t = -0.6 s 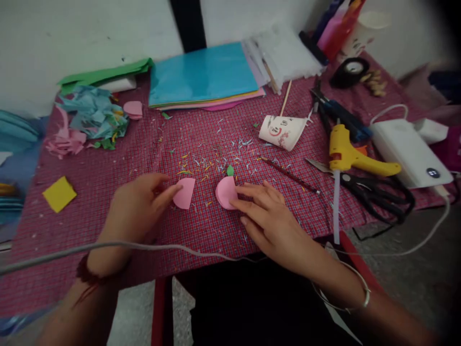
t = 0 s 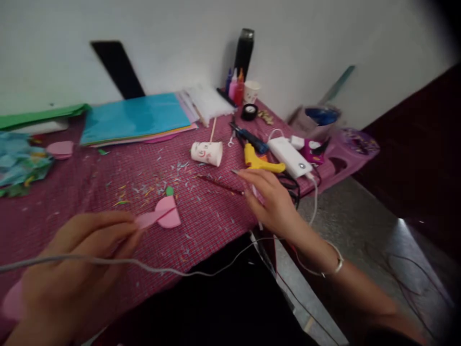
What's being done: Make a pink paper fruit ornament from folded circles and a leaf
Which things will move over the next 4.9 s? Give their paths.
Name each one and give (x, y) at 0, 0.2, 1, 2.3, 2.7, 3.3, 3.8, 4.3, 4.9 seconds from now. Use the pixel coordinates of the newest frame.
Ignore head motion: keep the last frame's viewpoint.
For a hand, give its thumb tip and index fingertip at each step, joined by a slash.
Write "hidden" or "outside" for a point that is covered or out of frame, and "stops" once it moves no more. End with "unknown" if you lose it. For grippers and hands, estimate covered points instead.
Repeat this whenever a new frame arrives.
folded pink paper semicircle: (162, 208) (179, 203) (166, 209) (174, 213) stops
yellow hot glue gun: (255, 161) (259, 161) (243, 185) (205, 192) (205, 190) (209, 194) (214, 205) (216, 206) (208, 192)
right hand: (250, 191)/(238, 175) (271, 173)/(265, 152) (234, 197)/(231, 193) (197, 203)/(202, 206) (196, 200)/(199, 203) (200, 205)/(203, 207) (207, 216)/(211, 219) (211, 218)/(218, 221) (198, 202)/(202, 204)

